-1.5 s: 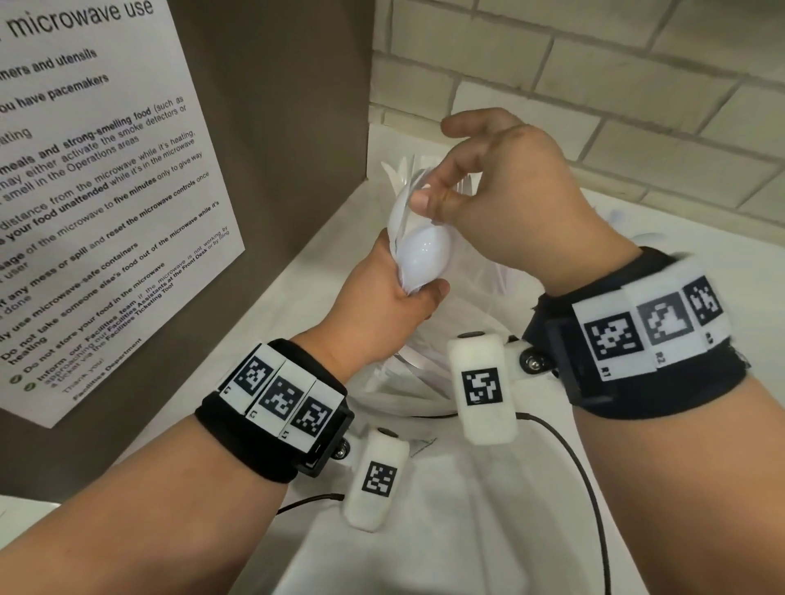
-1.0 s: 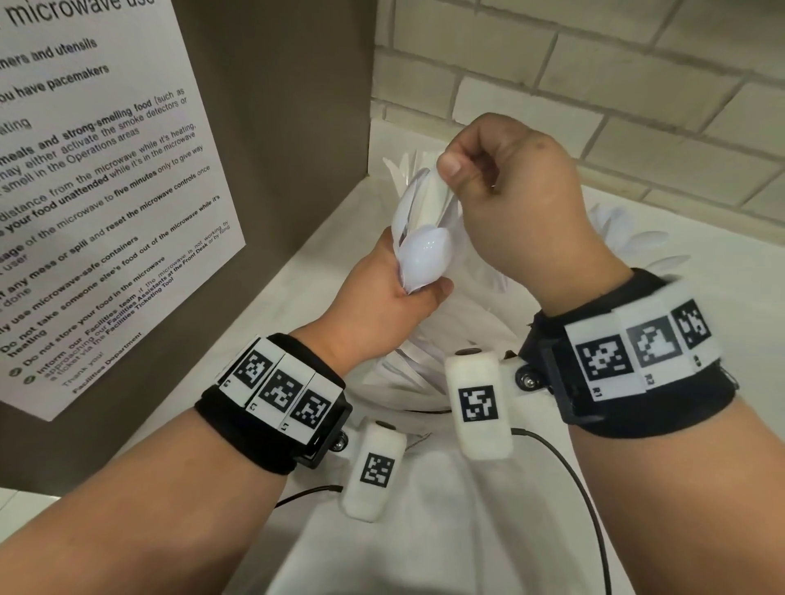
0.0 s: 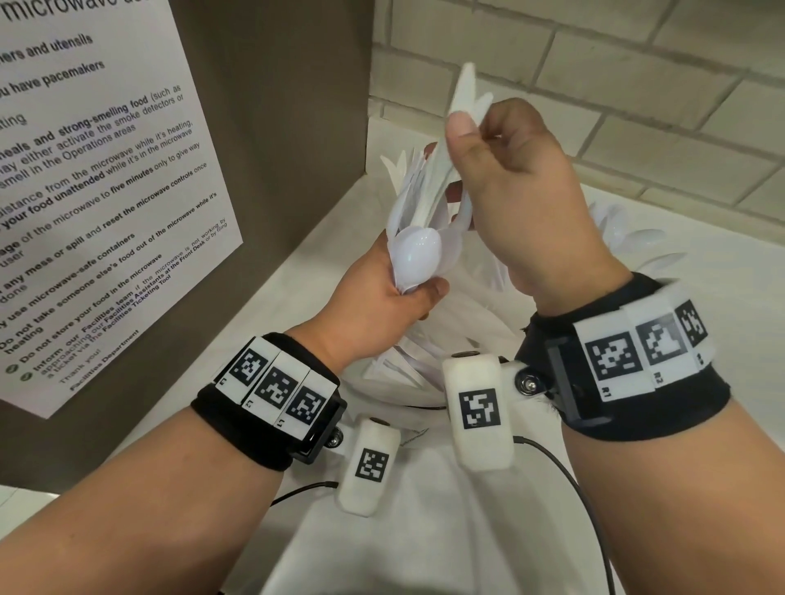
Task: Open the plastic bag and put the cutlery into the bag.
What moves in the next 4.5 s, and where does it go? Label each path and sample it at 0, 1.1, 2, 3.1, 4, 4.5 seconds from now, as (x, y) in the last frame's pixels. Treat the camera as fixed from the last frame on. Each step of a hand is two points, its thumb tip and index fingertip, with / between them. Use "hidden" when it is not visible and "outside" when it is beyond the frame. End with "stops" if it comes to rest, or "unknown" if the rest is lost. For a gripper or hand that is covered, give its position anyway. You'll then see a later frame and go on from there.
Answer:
bunch of white plastic cutlery, mostly spoons: (415, 263) (365, 247) (358, 237) (355, 241) (360, 238) (377, 243)
few white plastic knives: (446, 150) (539, 74) (425, 168) hidden hidden hidden
bunch of white plastic forks: hidden (391, 223) (387, 223) (412, 240) (463, 217) (451, 203)
left hand: (444, 278)/(424, 242) (399, 255)/(392, 255) (401, 246)/(401, 242) (388, 228)/(411, 234) (395, 249)/(386, 245) (418, 257)/(407, 254)
right hand: (449, 111)/(456, 145) (606, 25)/(575, 29) (401, 162)/(418, 193) (431, 183)/(443, 195) (493, 176)/(506, 170) (420, 186)/(426, 199)

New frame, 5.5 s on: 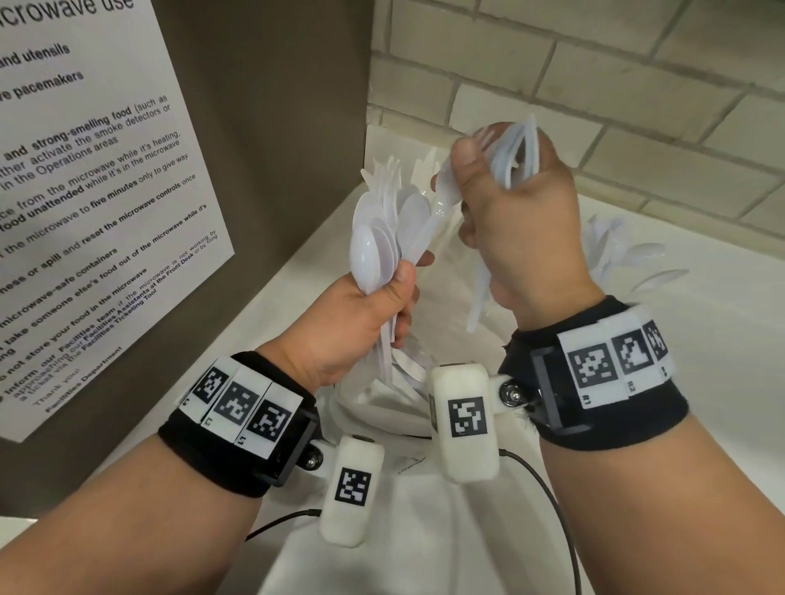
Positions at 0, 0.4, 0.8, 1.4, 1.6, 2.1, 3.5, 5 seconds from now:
bunch of white plastic cutlery, mostly spoons: (383, 272) (391, 280) (396, 289) (402, 286) (407, 286) (416, 246) (427, 259) (453, 312)
bunch of white plastic forks: (497, 196) (550, 141) (495, 203) (517, 177) (587, 127) (594, 157) (512, 251) (512, 251)
left hand: (410, 264)/(432, 264) (415, 277)/(441, 278) (428, 293)/(461, 304) (437, 297)/(445, 310) (442, 294)/(446, 312) (449, 243)/(457, 262) (458, 254)/(466, 269) (444, 376)/(488, 352)
right hand: (460, 138)/(471, 148) (518, 86)/(529, 89) (431, 198)/(431, 170) (468, 144)/(471, 139) (586, 59)/(593, 46) (574, 140)/(603, 105) (548, 182)/(534, 175) (455, 258)/(432, 214)

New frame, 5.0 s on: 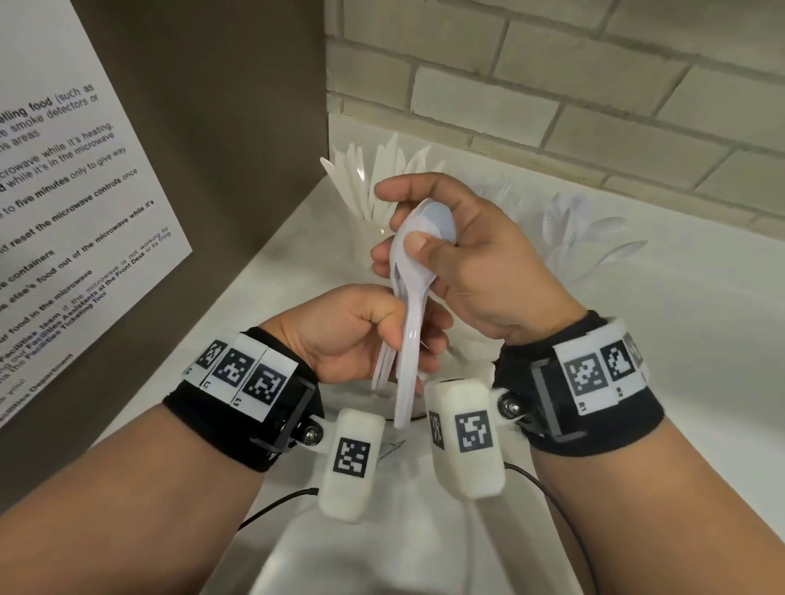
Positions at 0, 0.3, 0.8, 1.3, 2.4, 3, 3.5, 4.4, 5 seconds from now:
bunch of white plastic cutlery, mostly spoons: (412, 294) (427, 274) (567, 190) (589, 226) (554, 249) stops
bunch of mixed white plastic cutlery: (392, 369) (392, 369) (392, 369) (392, 369) (392, 369) (371, 373) (378, 382) (383, 363) (387, 355)
clear plastic zip bag: (392, 386) (392, 386) (392, 386) (392, 386) (384, 370) (387, 385) (395, 390) (375, 375) (368, 367)
left hand: (403, 358)/(450, 332) (437, 314)/(447, 319) (438, 298)/(436, 276) (390, 330)/(413, 338) (329, 364)/(359, 315) (334, 417)/(362, 339) (337, 428)/(370, 349) (308, 347)/(357, 304) (332, 387)/(349, 327)
right hand: (412, 241)/(383, 197) (443, 218)/(430, 180) (600, 160)/(610, 117) (615, 218)/(590, 186) (383, 391)/(408, 344) (370, 387)/(401, 360) (389, 414)/(399, 370) (377, 383)/(394, 368) (384, 397)/(387, 371)

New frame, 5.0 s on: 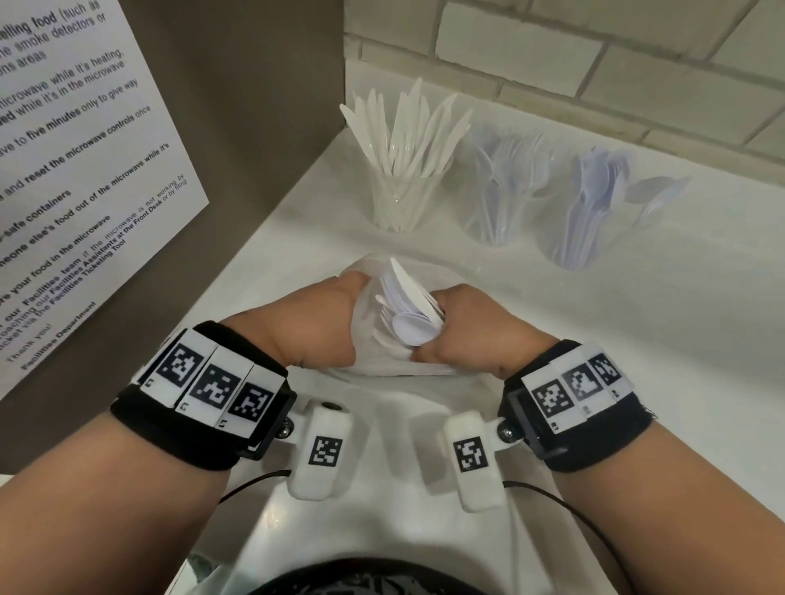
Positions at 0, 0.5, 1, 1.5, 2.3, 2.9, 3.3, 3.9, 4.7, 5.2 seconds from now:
bunch of mixed white plastic cutlery: (413, 310) (429, 298) (445, 289) (415, 322) (480, 251) (454, 266) (497, 163) (460, 135) (346, 174) (328, 158)
clear plastic zip bag: (390, 325) (400, 328) (399, 325) (394, 316) (407, 323) (396, 340) (380, 335) stops
left hand: (353, 345)/(369, 286) (385, 315)/(406, 280) (356, 296)/(382, 238) (385, 268)/(383, 267) (400, 301)/(406, 282) (393, 371)/(382, 305) (359, 191)/(393, 219) (335, 147)/(407, 199) (398, 154)/(348, 85) (387, 184)/(398, 169)
right hand: (406, 356)/(409, 330) (407, 342)/(415, 320) (413, 329)/(428, 315) (411, 340)/(412, 326) (428, 248)/(437, 224) (405, 292)/(419, 292) (433, 177)/(444, 169) (384, 191)/(404, 193) (348, 276)/(378, 277) (328, 294)/(347, 276)

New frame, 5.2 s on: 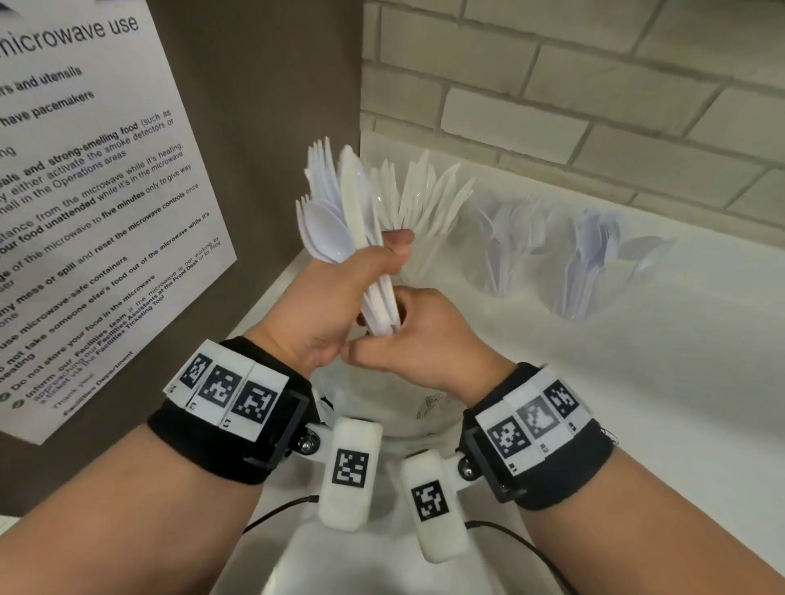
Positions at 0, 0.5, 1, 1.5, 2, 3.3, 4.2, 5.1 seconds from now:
bunch of mixed white plastic cutlery: (353, 239) (364, 275) (370, 280) (362, 278) (377, 264) (394, 267) stops
bunch of white plastic knives: (356, 206) (384, 249) (487, 212) (450, 234) (474, 207) (485, 188) (449, 217) (442, 224)
left hand: (400, 249)/(409, 236) (415, 275)/(419, 283) (419, 283)/(415, 294) (398, 259)/(403, 289) (408, 272)/(396, 284) (419, 282)/(408, 270) (417, 282)/(392, 264) (418, 278)/(391, 257)
right hand: (344, 346)/(362, 330) (402, 226)/(394, 233) (512, 138)/(491, 170) (431, 190)/(428, 218) (421, 178)/(429, 188) (451, 138)/(460, 161) (413, 219)/(426, 239) (409, 199)/(411, 212)

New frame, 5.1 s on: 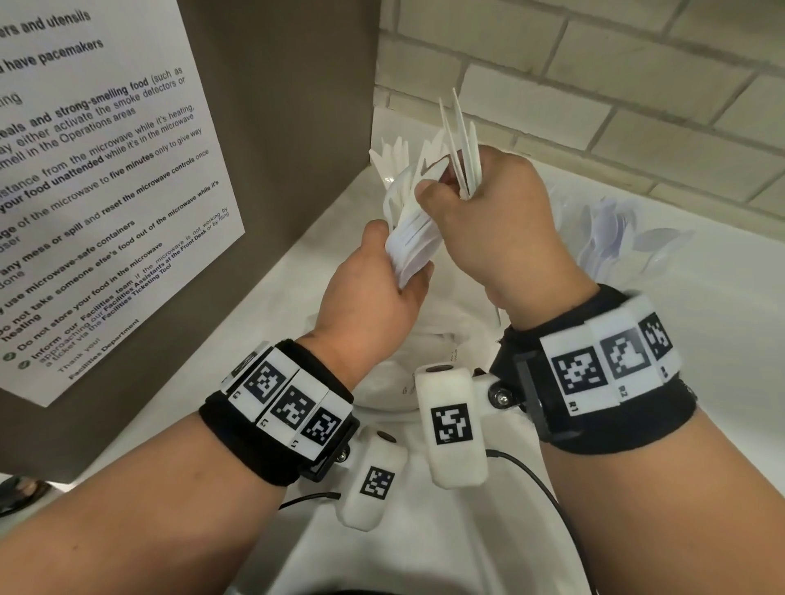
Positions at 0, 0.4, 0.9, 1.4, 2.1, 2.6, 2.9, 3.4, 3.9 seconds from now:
bunch of mixed white plastic cutlery: (411, 245) (414, 250) (401, 255) (397, 255) (360, 242) (327, 222) (331, 225) (344, 230) (360, 229)
bunch of white plastic knives: (471, 190) (489, 198) (513, 189) (506, 196) (564, 113) (445, 71) (435, 145) (421, 176) (421, 176)
left hand: (430, 258)/(402, 236) (437, 257)/(414, 233) (433, 267)/(430, 264) (433, 245)/(431, 285) (389, 231)/(388, 257) (353, 201)/(358, 230) (357, 206)/(364, 233) (369, 214)/(372, 243) (386, 215)/(387, 244)
right hand: (425, 175)/(427, 189) (444, 178)/(440, 189) (470, 166)/(467, 180) (463, 170)/(451, 169) (556, 90)/(538, 83) (442, 77)/(432, 59) (411, 137)/(435, 120) (448, 125)/(440, 89) (418, 161)/(417, 114)

